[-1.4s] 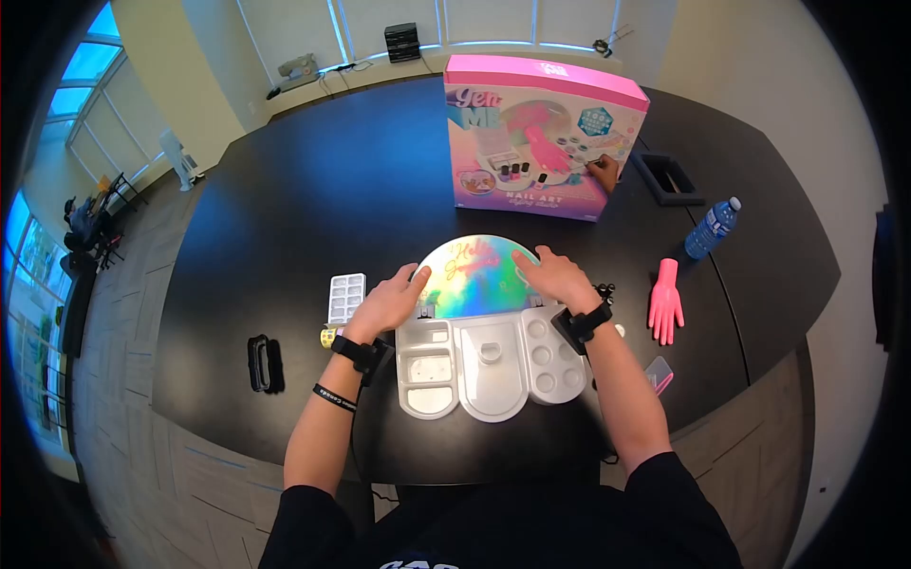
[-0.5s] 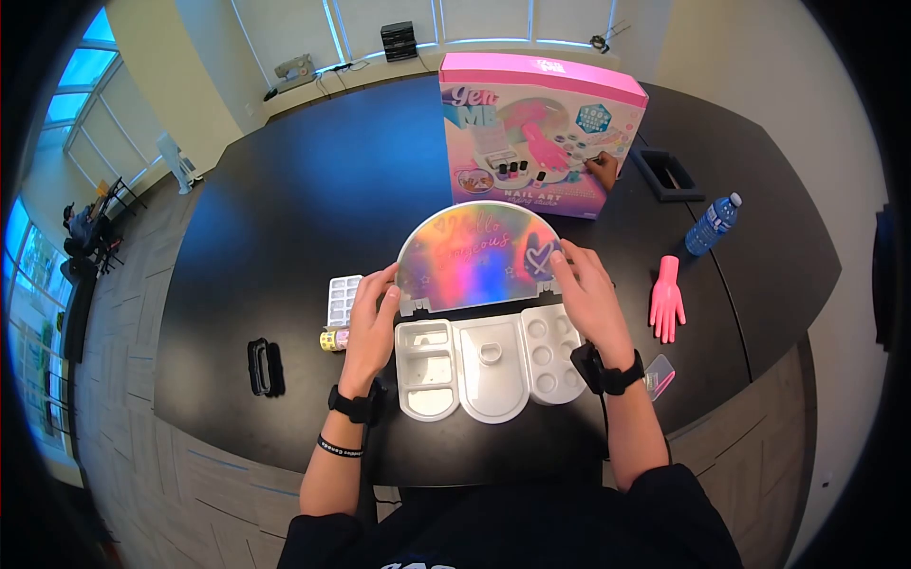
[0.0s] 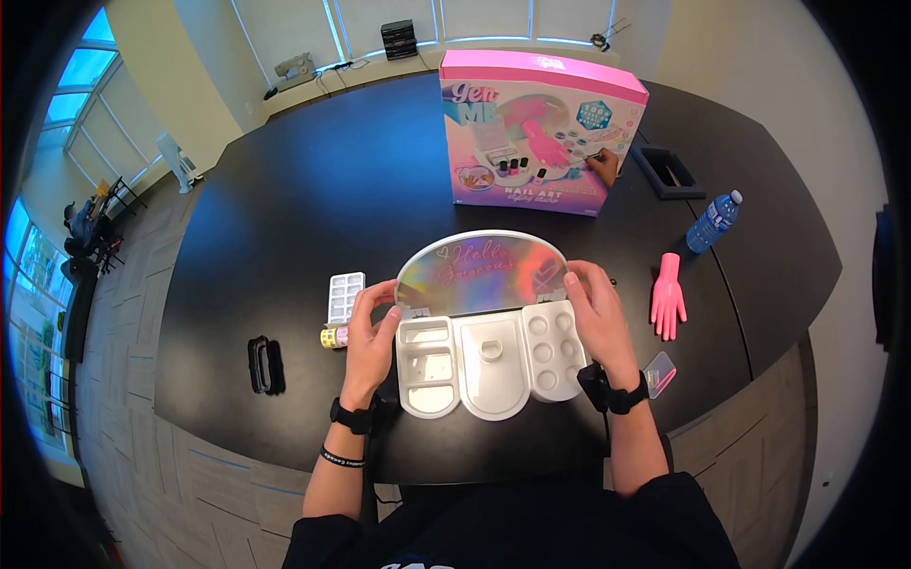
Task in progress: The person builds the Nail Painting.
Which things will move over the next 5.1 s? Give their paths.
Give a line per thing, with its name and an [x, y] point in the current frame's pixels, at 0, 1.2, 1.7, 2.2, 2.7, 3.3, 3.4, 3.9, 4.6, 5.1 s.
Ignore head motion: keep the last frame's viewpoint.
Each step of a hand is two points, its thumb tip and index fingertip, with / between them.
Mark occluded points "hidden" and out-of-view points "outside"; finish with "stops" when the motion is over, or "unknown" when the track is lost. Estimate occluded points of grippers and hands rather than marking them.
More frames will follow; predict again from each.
holographic semicircular lid: [481, 273] [485, 290] stops
left hand: [398, 308]/[396, 281] [406, 327]/[401, 300] [407, 333]/[400, 303] [409, 335]/[403, 301] [409, 337]/[403, 302] [409, 334]/[401, 302] [408, 333]/[401, 300] [363, 303]/[345, 267] [375, 308]/[354, 275] [393, 318]/[386, 291]
right hand: [566, 272]/[567, 265] [567, 288]/[570, 284] [563, 295]/[568, 284] [559, 301]/[568, 285] [558, 304]/[569, 286] [555, 307]/[569, 285] [555, 308]/[569, 284] [577, 303]/[588, 277] [655, 290]/[671, 271] [648, 302]/[676, 271]

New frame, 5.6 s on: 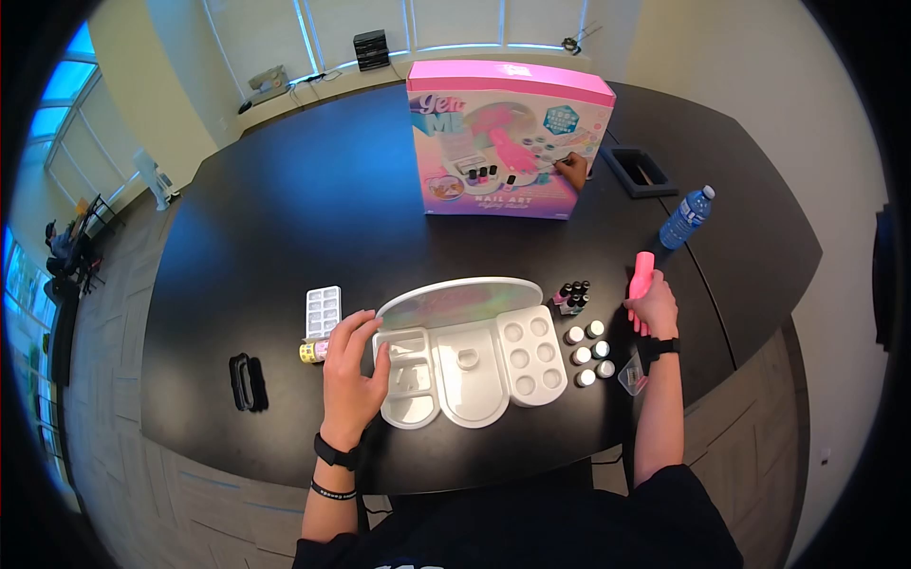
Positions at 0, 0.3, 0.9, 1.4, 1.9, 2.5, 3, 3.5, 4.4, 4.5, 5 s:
pink mannequin hand: [639, 289] [647, 284] [551, 336] [494, 363] [477, 366] [471, 365] stops
left hand: [381, 343]/[378, 317] [384, 347]/[382, 324] [481, 405]/[476, 354] [488, 420]/[484, 357] [463, 417]/[464, 354] [455, 414]/[458, 352] stops
right hand: [626, 303]/[651, 275] [631, 297]/[662, 263] [533, 365]/[568, 301] [476, 397]/[504, 333] [488, 377]/[491, 345] [484, 376]/[483, 349] [484, 376]/[481, 349] [483, 377]/[479, 347] stops

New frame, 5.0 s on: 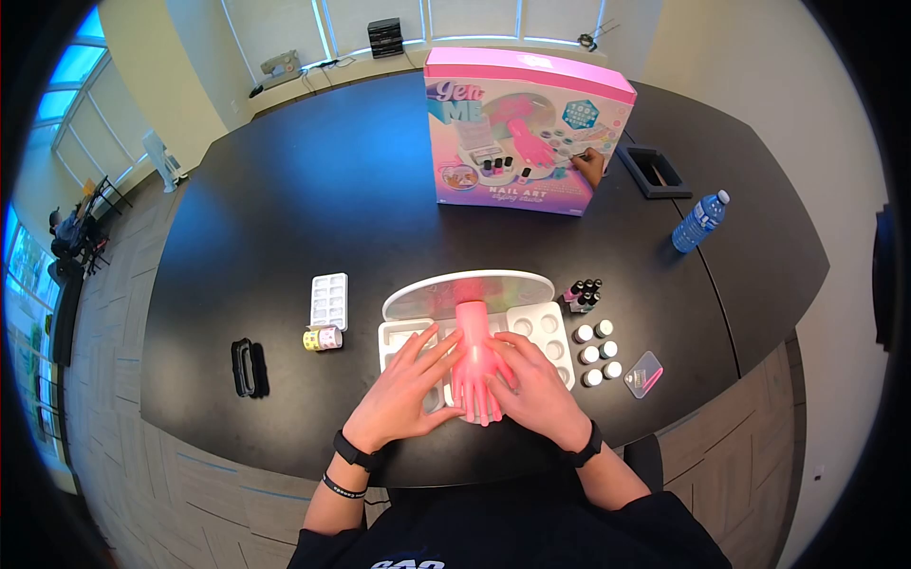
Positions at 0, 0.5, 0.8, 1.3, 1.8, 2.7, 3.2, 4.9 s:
white compartment nail case: [329, 300] [329, 300] [329, 300] [329, 300] [329, 300] [335, 292] [329, 271] [406, 321]
left hand: [462, 410]/[466, 344] [464, 409]/[465, 343] [464, 406]/[465, 342] [412, 366]/[403, 341] [351, 311]/[331, 276] [344, 309]/[317, 264] [348, 288]/[303, 238] [425, 333]/[383, 289]
right hand: [485, 377]/[487, 340] [484, 376]/[486, 340] [485, 375]/[488, 339] [511, 363]/[516, 333] [566, 343]/[567, 333] [573, 341]/[576, 335] [574, 343]/[576, 335] [569, 349]/[572, 342]

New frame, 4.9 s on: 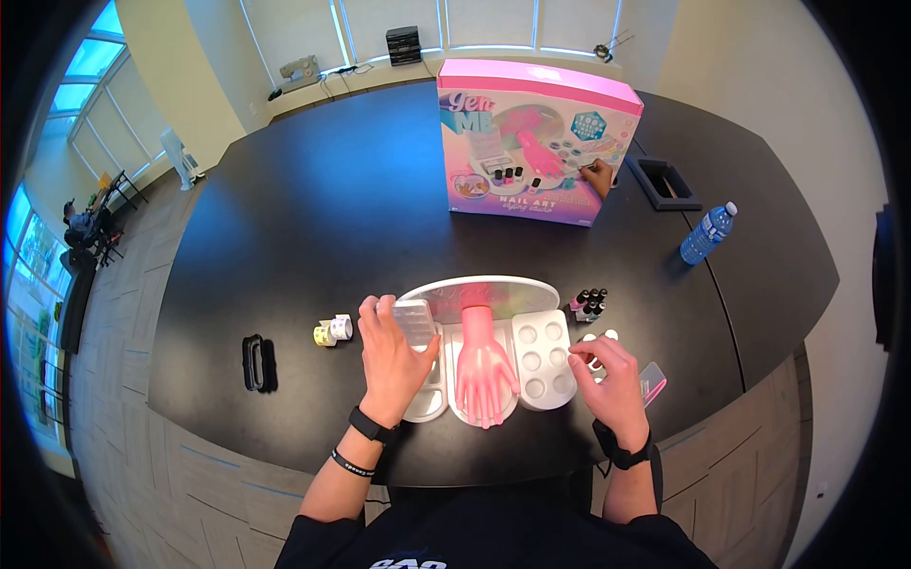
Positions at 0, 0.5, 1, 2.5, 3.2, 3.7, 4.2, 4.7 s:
yellow sticker roll: [323, 334] [323, 334] [323, 334] [314, 331] [384, 363] [401, 370] stops
left hand: [431, 336]/[392, 292] [430, 338]/[396, 293] [425, 332]/[370, 285] [318, 340]/[315, 306] [391, 375]/[389, 348] [405, 379]/[408, 354] [406, 380]/[409, 353] [399, 378]/[402, 350]

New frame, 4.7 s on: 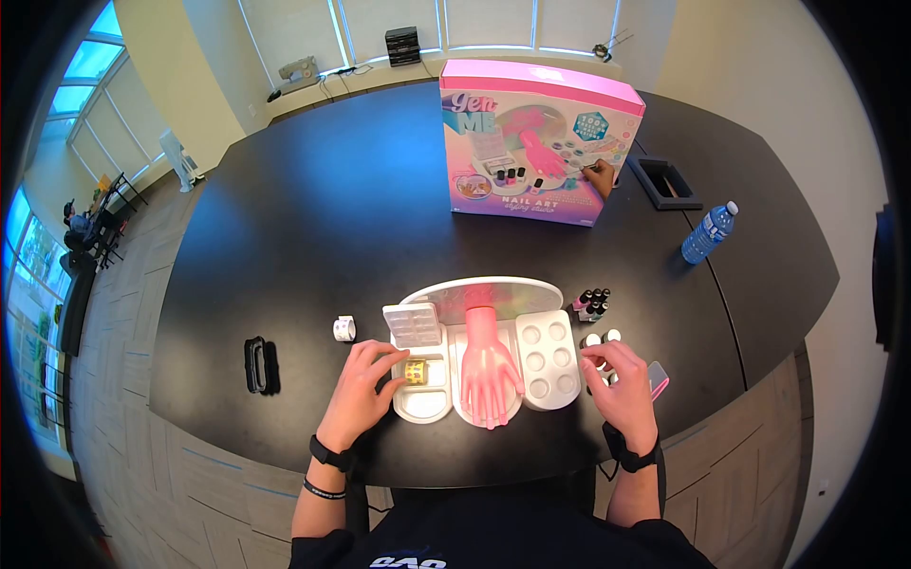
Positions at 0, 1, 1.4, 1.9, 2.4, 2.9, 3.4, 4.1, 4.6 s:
pale pink sticker roll: [343, 329] [345, 328] [346, 333] [349, 341] [409, 365] [430, 368] stops
left hand: [403, 380]/[406, 352] [338, 335]/[342, 307] [341, 336]/[342, 311] [350, 350]/[345, 329] [408, 376]/[408, 354] [429, 377]/[431, 358] [430, 380]/[433, 358] [417, 369]/[418, 358] [397, 363]/[378, 379]

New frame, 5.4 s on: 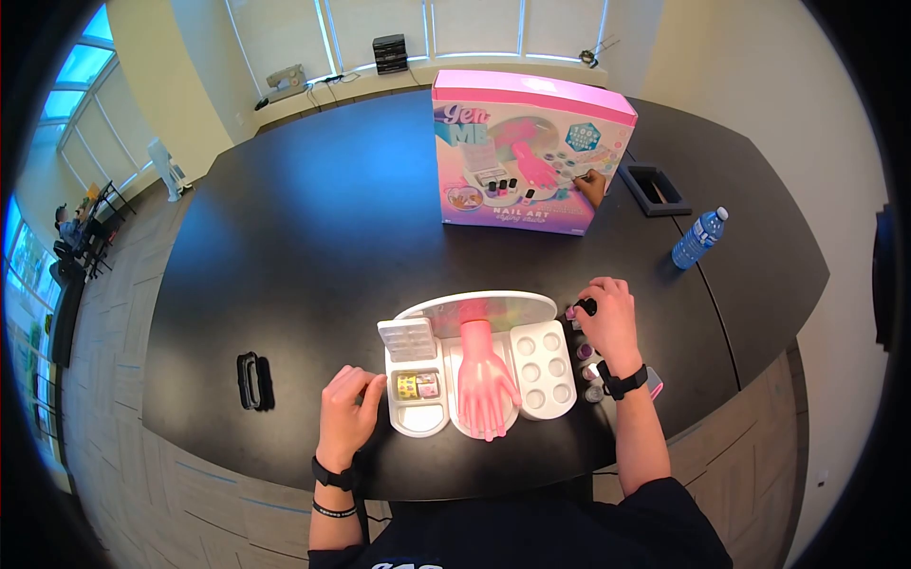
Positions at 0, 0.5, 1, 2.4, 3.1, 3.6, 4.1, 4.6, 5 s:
light pink nail polish bottle: [574, 312] [575, 307] [571, 325] [440, 400] [398, 411] stops
left hand: [383, 375]/[376, 384] [382, 378]/[376, 386] [385, 383]/[378, 389] [440, 409]/[441, 384] [405, 416]/[400, 401] [403, 417]/[398, 403] [405, 415]/[400, 402] [404, 420]/[400, 400] [402, 418]/[398, 391]
right hand: [580, 308]/[582, 297] [581, 304]/[587, 293] [573, 323]/[583, 311] [462, 406]/[464, 385] [552, 349]/[555, 336] [597, 310]/[595, 300] [596, 302]/[590, 294] [591, 299]/[588, 291] [592, 295]/[589, 283]

